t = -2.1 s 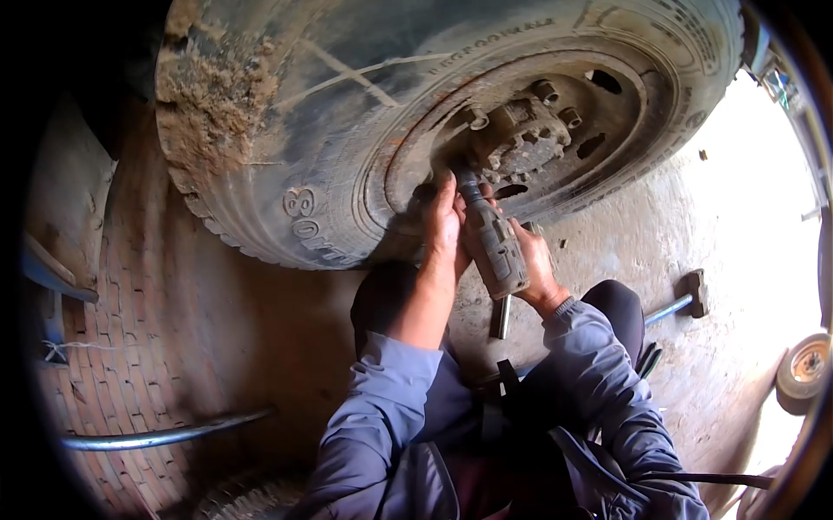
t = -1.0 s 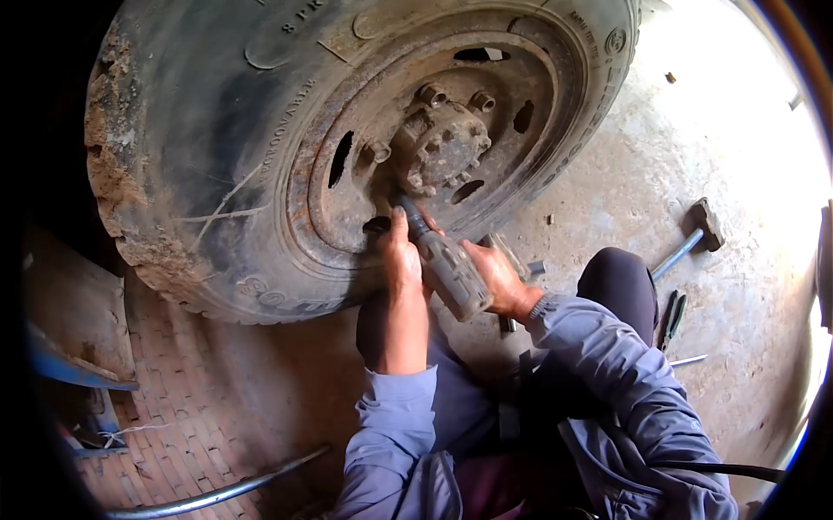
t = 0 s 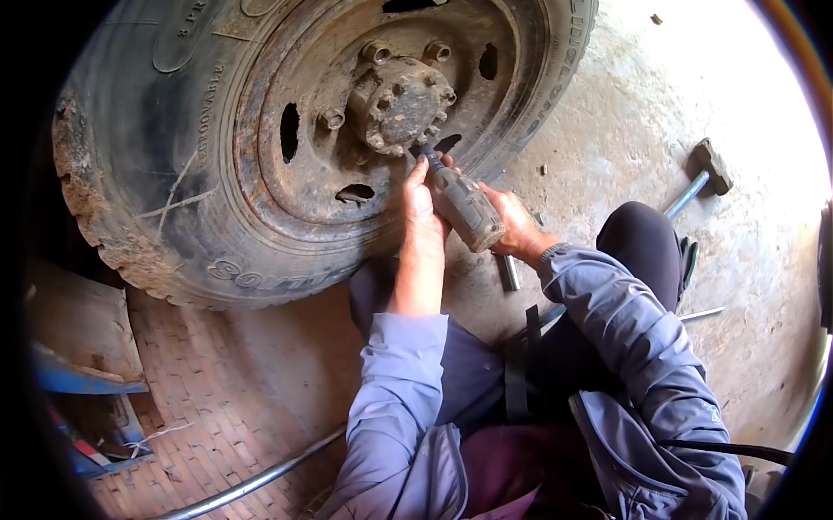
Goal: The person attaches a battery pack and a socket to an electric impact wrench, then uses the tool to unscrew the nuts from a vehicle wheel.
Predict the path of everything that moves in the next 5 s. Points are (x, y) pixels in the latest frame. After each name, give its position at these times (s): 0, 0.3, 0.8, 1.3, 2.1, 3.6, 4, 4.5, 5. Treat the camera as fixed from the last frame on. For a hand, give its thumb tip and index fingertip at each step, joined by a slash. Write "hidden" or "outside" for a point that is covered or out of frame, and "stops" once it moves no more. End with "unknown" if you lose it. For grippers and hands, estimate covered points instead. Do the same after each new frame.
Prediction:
grey cordless impact wrench with socket: (462, 205) (460, 207) (455, 204) (471, 195) (471, 189) (466, 183) stops
left hand: (419, 154)/(438, 155) (419, 156)/(435, 157) (417, 155)/(434, 156) (419, 152)/(436, 148) (415, 193)/(427, 188) (479, 190)/(464, 178) (471, 191)/(460, 175) stops
right hand: (467, 228)/(474, 200) (464, 229)/(470, 202) (442, 229)/(440, 203) (479, 209)/(483, 187) (453, 206)/(445, 182) (473, 206)/(467, 180) stops

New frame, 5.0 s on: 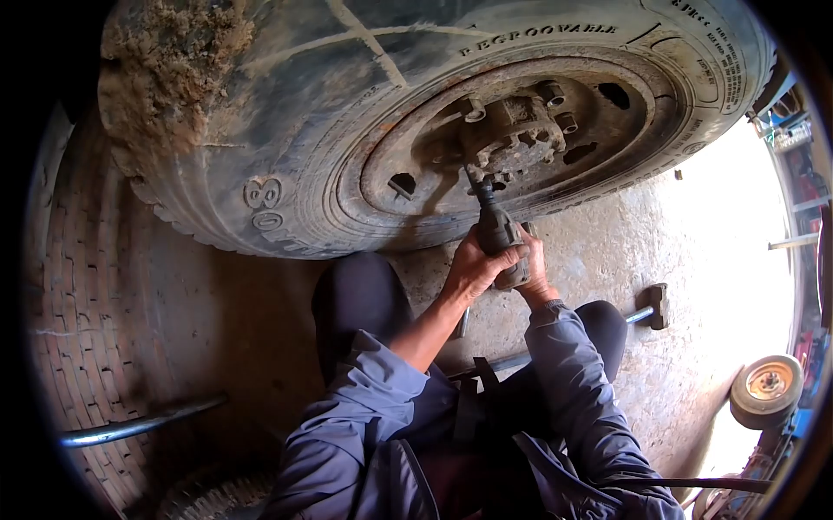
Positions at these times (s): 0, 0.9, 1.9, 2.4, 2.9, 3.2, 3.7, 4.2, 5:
right hand: (489, 254)/(499, 231) (493, 254)/(502, 229) (496, 243)/(498, 226) (504, 242)/(504, 228) (497, 246)/(500, 229) (504, 241)/(506, 226) (492, 247)/(499, 228) stops

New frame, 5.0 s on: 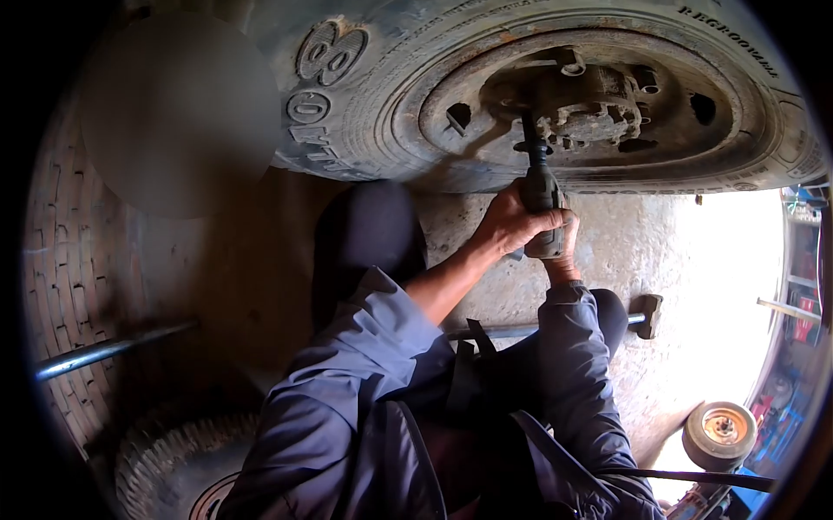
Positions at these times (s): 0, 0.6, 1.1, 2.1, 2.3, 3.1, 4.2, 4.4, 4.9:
grey cordless impact wrench with socket: (541, 201) (544, 202) (540, 209) (533, 208) (535, 207) (534, 209) (530, 248) (561, 264) (587, 287)
left hand: (567, 217)/(554, 197) (565, 218)/(552, 197) (552, 175)/(551, 175) (529, 141)/(545, 155) (531, 141)/(544, 154) (532, 141)/(542, 154) (529, 189)/(539, 203) (550, 196)/(561, 209) (585, 212)/(591, 223)
right hand: (524, 210)/(532, 192) (528, 214)/(534, 194) (526, 214)/(544, 191) (534, 221)/(549, 202) (535, 222)/(553, 200) (535, 219)/(550, 201) (514, 258)/(532, 238) (541, 275)/(566, 254) (561, 311)/(592, 279)

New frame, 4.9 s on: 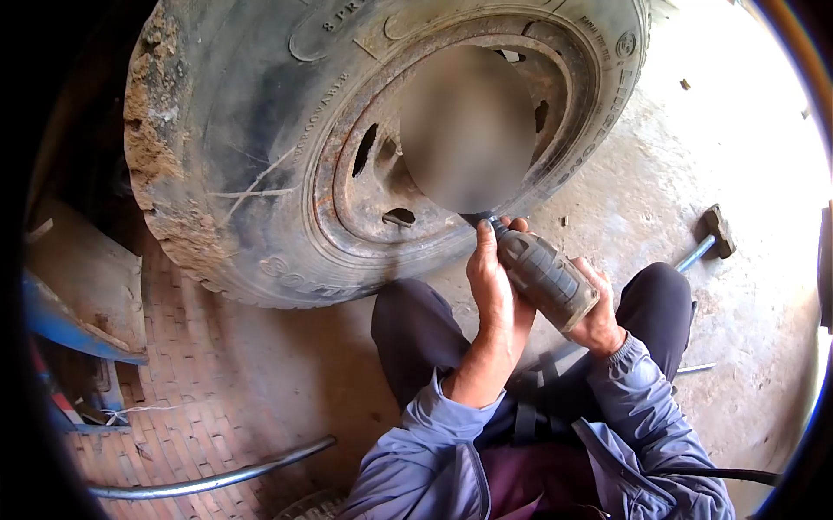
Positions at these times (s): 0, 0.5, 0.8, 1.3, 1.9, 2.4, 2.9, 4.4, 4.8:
grey cordless impact wrench with socket: (540, 273) (558, 181) (550, 175) (529, 178) (530, 170) (533, 171) (522, 171) (507, 177) (507, 178)
left hand: (479, 226)/(507, 223) (491, 119)/(518, 128) (486, 113)/(510, 120) (466, 111)/(498, 117) (451, 200)/(486, 194) (469, 241)/(487, 236) (117, 95)/(112, 71) (133, 62)/(145, 47) (135, 61)/(143, 50)
right hand: (540, 304)/(546, 262) (540, 218)/(547, 180) (528, 206)/(538, 167) (504, 199)/(503, 162) (511, 198)/(498, 158) (514, 196)/(516, 170) (517, 195)/(516, 160) (519, 196)/(533, 173) (521, 195)/(535, 174)

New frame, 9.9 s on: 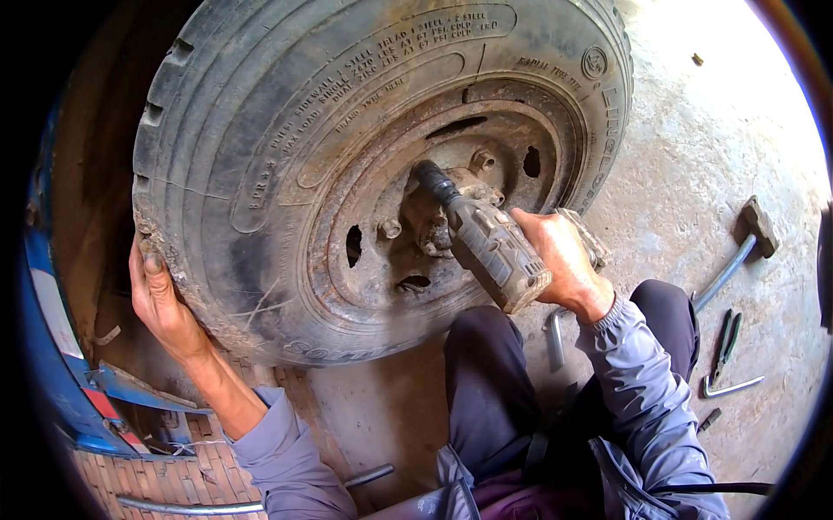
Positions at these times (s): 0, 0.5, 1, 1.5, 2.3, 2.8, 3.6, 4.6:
grey cordless impact wrench with socket: (495, 250) (494, 248) (494, 249) (496, 249) (498, 246) (501, 241) (500, 239) (489, 300)
right hand: (503, 259)/(519, 238) (503, 258)/(517, 238) (502, 257)/(518, 238) (503, 258)/(516, 238) (500, 269)/(505, 221) (497, 259)/(508, 219) (485, 260)/(468, 226) (475, 307)/(455, 280)

